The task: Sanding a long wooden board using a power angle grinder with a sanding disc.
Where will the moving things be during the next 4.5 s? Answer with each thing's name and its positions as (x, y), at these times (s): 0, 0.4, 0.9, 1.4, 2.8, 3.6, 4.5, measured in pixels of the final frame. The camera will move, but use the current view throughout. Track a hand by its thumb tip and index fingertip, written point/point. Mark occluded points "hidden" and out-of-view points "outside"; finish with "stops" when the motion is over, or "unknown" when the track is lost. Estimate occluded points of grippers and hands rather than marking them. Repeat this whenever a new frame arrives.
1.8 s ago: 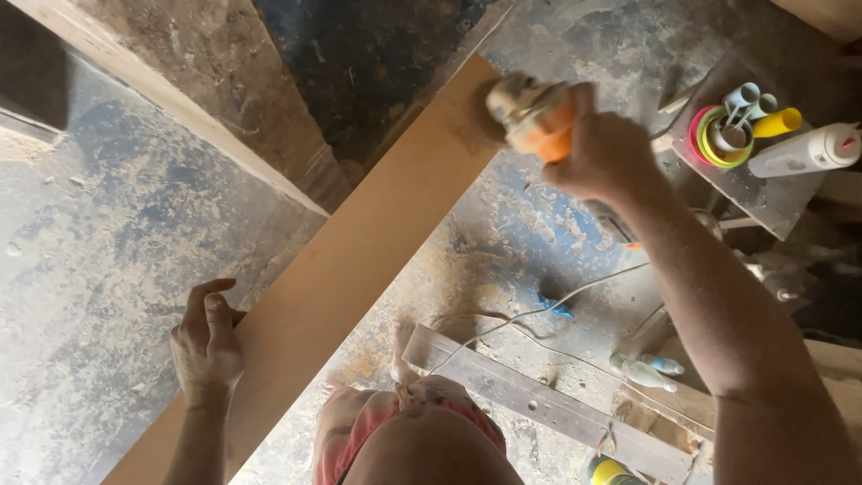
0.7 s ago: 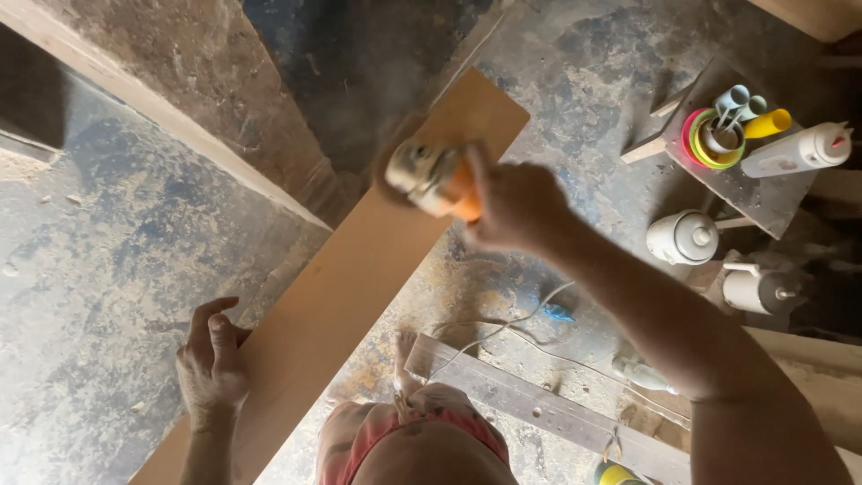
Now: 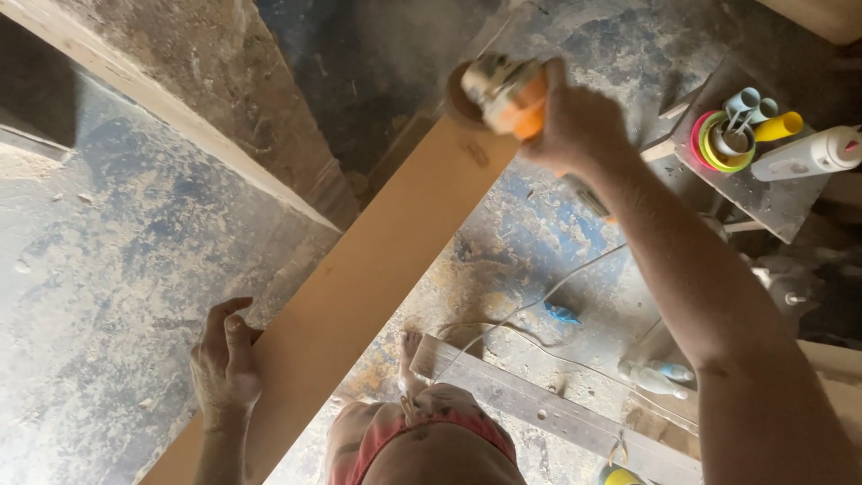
orange angle grinder with sanding disc: (525, 115) (472, 183) (551, 98) (462, 204) (587, 145) (434, 248) (534, 160)
left hand: (229, 315)/(250, 304) (226, 314)/(248, 302) (233, 316)/(252, 303) (226, 309)/(249, 298) (226, 310)/(257, 301) (203, 312)/(243, 299) (209, 316)/(245, 297)
right hand: (533, 158)/(544, 77) (482, 220)/(481, 143) (544, 134)/(569, 68) (476, 240)/(460, 141) (574, 179)/(607, 127) (450, 282)/(441, 219) (537, 200)/(550, 115)

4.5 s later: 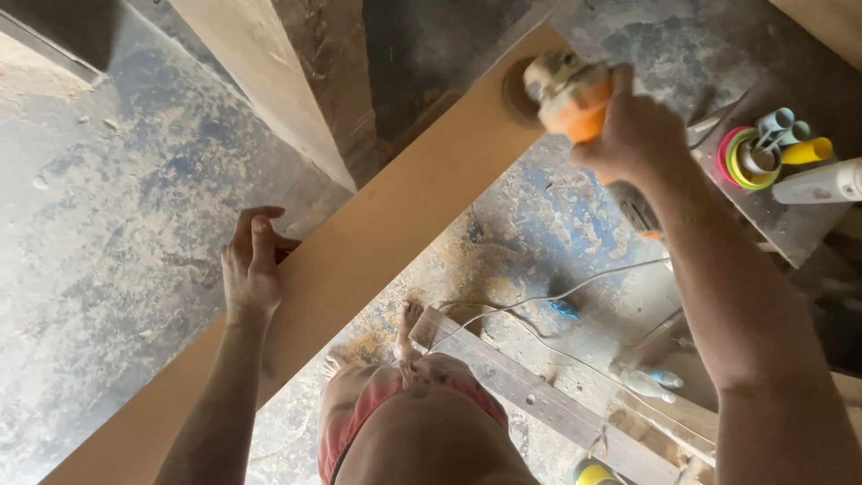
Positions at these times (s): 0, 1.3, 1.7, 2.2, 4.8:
orange angle grinder with sanding disc: (587, 121) (504, 214) (324, 334) (318, 352) hidden
left hand: (257, 217)/(285, 214) (190, 263)/(221, 260) outside/(33, 443) outside/(5, 456) outside
right hand: (583, 161)/(611, 78) (502, 252)/(522, 175) (334, 368)/(332, 292) (314, 385)/(332, 314) unknown

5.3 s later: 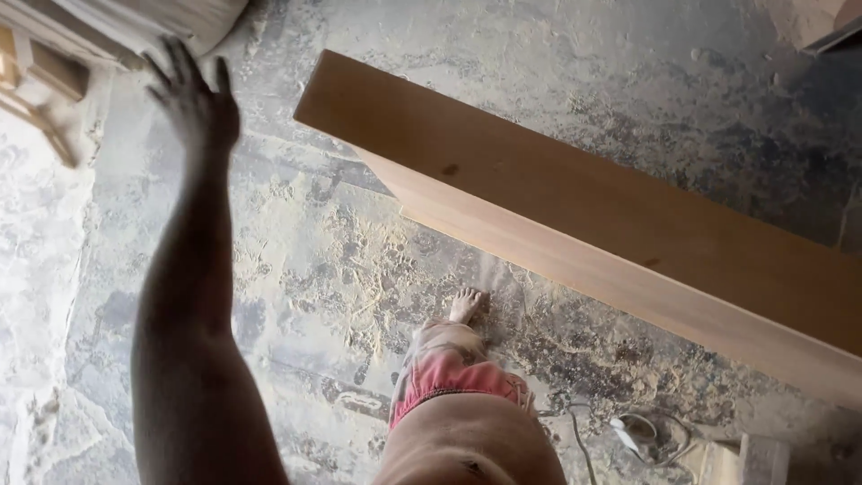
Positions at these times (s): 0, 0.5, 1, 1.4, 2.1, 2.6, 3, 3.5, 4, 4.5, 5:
orange angle grinder with sanding disc: hidden (625, 467) (510, 212) (507, 175) (314, 99) (454, 155) (482, 163) (322, 100) (342, 118) (353, 158) (292, 136)
left hand: (219, 57)/(172, 32) (597, 219)/(605, 156) (360, 162)/(365, 130) (379, 159)/(384, 148) (371, 157)/(374, 150) (371, 158)/(375, 148) (374, 157)/(377, 144) (375, 154)/(378, 137) (378, 157)/(380, 139) (376, 155)/(380, 133) (379, 151)/(383, 129)

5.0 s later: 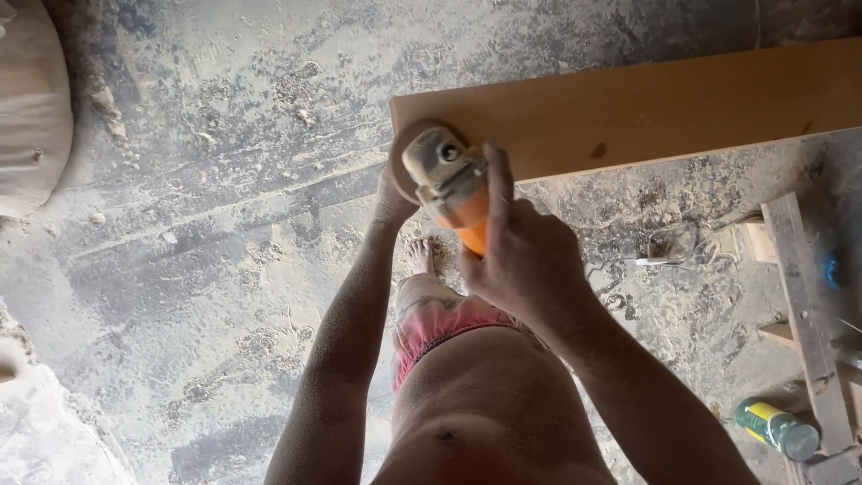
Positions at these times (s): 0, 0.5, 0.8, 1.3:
orange angle grinder with sanding disc: (467, 220) (702, 194) outside (833, 299)
left hand: (438, 167)/(427, 142) (423, 173)/(413, 158) (414, 182)/(381, 169) (739, 380)/(750, 383)
right hand: (471, 245)/(494, 150) (688, 220)/(769, 134) (849, 235)/outside (814, 288)/(850, 280)

